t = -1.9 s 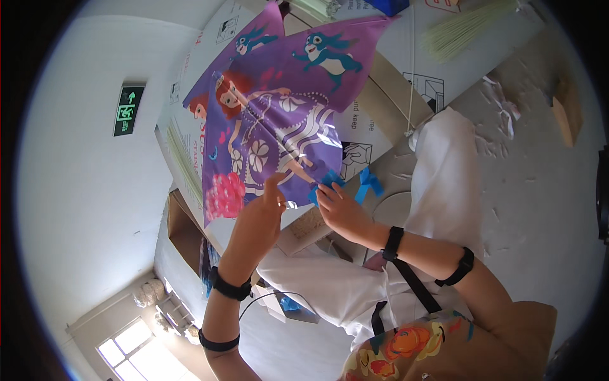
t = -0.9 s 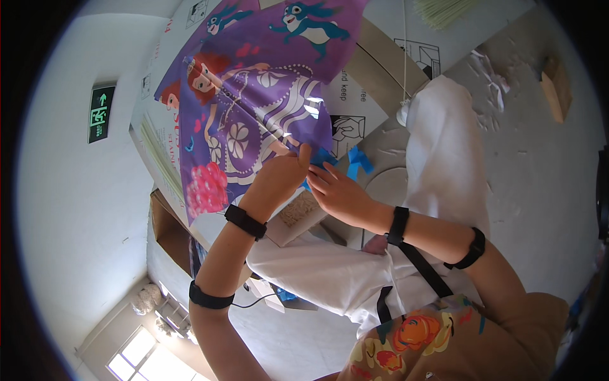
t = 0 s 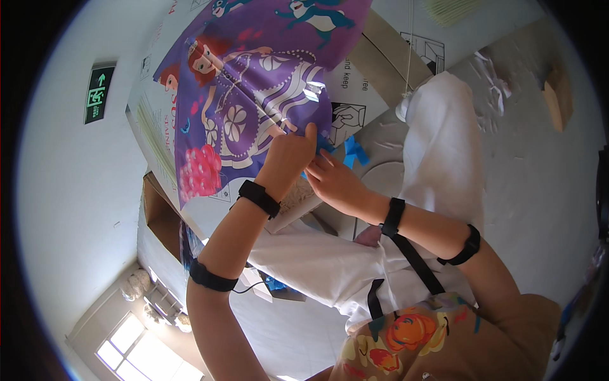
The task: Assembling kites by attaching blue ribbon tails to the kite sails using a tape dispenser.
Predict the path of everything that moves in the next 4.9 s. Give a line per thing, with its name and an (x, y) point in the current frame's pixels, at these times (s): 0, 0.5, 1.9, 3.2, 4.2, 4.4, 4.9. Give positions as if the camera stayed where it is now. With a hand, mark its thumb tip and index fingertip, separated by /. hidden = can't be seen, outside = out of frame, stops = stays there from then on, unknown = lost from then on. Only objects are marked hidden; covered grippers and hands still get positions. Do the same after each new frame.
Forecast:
blue ribbon tail: (333, 150) (333, 149) (318, 167) stops
blue ribbon tail: hidden hidden hidden hidden (355, 264) (353, 257) (368, 269)
left hand: (303, 148)/(302, 139) (283, 170)/(282, 159) (314, 168)/(300, 149) (361, 127)/(355, 117) (359, 264)/(361, 264) (369, 262)/(365, 262) (365, 269)/(365, 262)
right hand: (319, 182)/(308, 166) (322, 173)/(310, 159) (429, 136)/(426, 116) outside (363, 280)/(362, 256) (364, 272)/(364, 259) (368, 269)/(367, 263)

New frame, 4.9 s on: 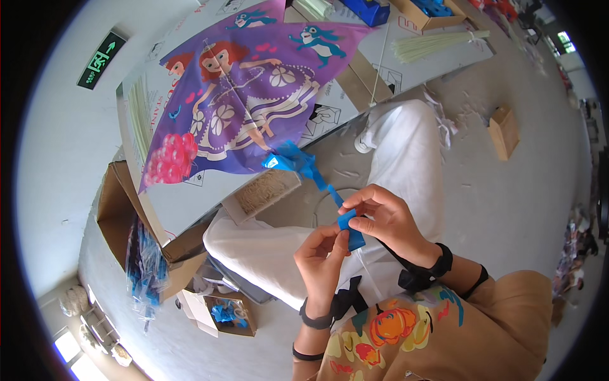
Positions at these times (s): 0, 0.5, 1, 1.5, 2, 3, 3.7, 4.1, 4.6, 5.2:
purple princess kite sail: (241, 100) (241, 100) (241, 100) (241, 100) (241, 100) (244, 105) (260, 81) (253, 93) (256, 86) (258, 84)
blue ribbon tail: (349, 227) (344, 226) (352, 224) (349, 213) (342, 171) (366, 87) (368, 92) (363, 91) (357, 109) (354, 87)
left hand: (344, 233)/(343, 228) (336, 231)/(335, 225) (344, 229)/(345, 225) (343, 224)/(327, 212) (347, 193)/(325, 180) (299, 153)/(283, 124) (353, 86)/(347, 60) (325, 133)/(315, 106) (345, 117)/(337, 92) (339, 120)/(332, 100)
right hand: (353, 218)/(351, 212) (359, 235)/(357, 229) (359, 220)/(363, 213) (360, 221)/(363, 216) (348, 174)/(345, 170) (366, 84)/(368, 89) (368, 92)/(370, 91) (366, 92)/(360, 79) (361, 111)/(348, 89) (357, 89)/(353, 87)

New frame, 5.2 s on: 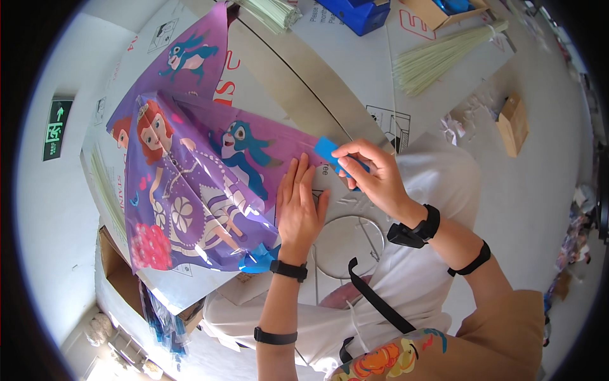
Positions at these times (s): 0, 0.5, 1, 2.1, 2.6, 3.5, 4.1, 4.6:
purple princess kite sail: (205, 181) (206, 181) hidden (212, 171) stops
blue ribbon tail: (338, 158) (333, 164) (327, 162) (325, 158) (355, 180) stops
right hand: (342, 161)/(336, 157) (334, 169)/(330, 165) (338, 174)/(328, 160) (338, 169)/(328, 152) (309, 177)/(303, 162) (309, 189)/(301, 164) (310, 188)/(300, 164) (305, 163)/(308, 160)

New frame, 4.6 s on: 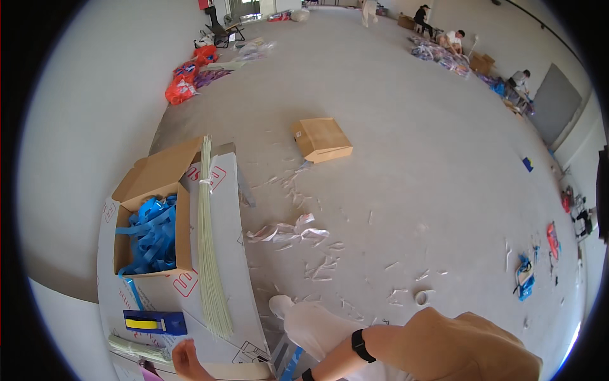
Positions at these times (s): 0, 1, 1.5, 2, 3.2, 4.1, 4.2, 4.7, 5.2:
blue ribbon tail: (293, 362) outside outside outside outside outside outside outside outside
left hand: (187, 343)/(187, 341) outside outside outside outside/(240, 380) outside/(227, 380) outside outside outside
right hand: outside outside outside outside outside outside outside outside/(259, 380) (284, 370)/(279, 359)

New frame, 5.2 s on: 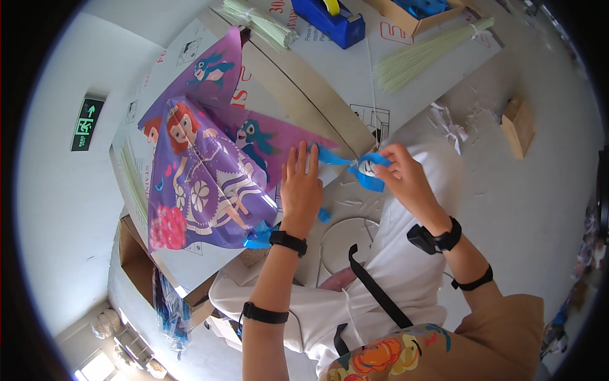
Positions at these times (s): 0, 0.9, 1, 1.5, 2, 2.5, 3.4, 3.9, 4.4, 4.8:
blue ribbon tail: (364, 170) outside outside outside (331, 210) (393, 183) (343, 184) (304, 249) stops
blue ribbon strips: hidden hidden hidden outside (277, 347) (274, 360) (266, 332) (321, 320) (317, 331) (318, 334)
left hand: (314, 180)/(312, 146) (374, 352)/(367, 325) (368, 355)/(352, 342) outside outside outside (266, 333)/(269, 329) (324, 322)/(315, 310) (311, 335)/(308, 329) (304, 335)/(301, 327)
right hand: (375, 167)/(384, 156) (366, 371)/(368, 380) outside outside (314, 239)/(328, 230) (385, 185)/(395, 182) (344, 218)/(346, 204) (327, 318)/(320, 311) (316, 341)/(317, 333) (317, 341)/(320, 332)

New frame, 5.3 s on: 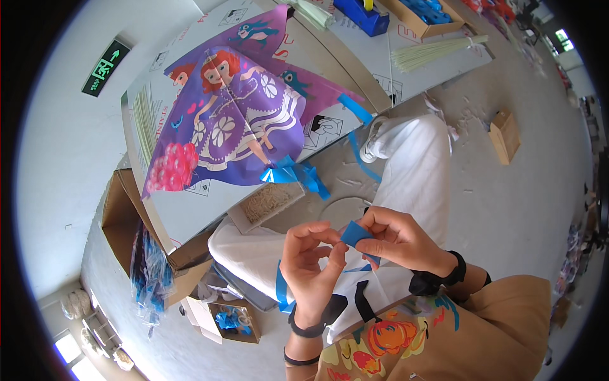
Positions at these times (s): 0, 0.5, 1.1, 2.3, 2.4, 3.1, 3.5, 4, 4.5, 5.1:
blue ribbon strips: (359, 242) (358, 244) (360, 244) (365, 209) (362, 203) (404, 136) (385, 96) (395, 91) (395, 92) (394, 98)
left hand: (344, 247)/(323, 224) (345, 242)/(320, 216) (323, 230)/(305, 208) (275, 213)/(266, 207) (248, 216)/(239, 210) (385, 133)/(376, 132) (374, 50)/(366, 52) (359, 13)/(355, 17) (367, 16)/(363, 21) (368, 28)/(364, 32)
right hand: (358, 246)/(360, 240) (362, 240)/(356, 230) (378, 253)/(366, 247) (486, 135)/(481, 124) (496, 131)/(491, 120) (407, 90)/(396, 88) (385, 77)/(379, 82) (394, 68)/(386, 74) (393, 70)/(388, 76) (390, 76)/(389, 79)

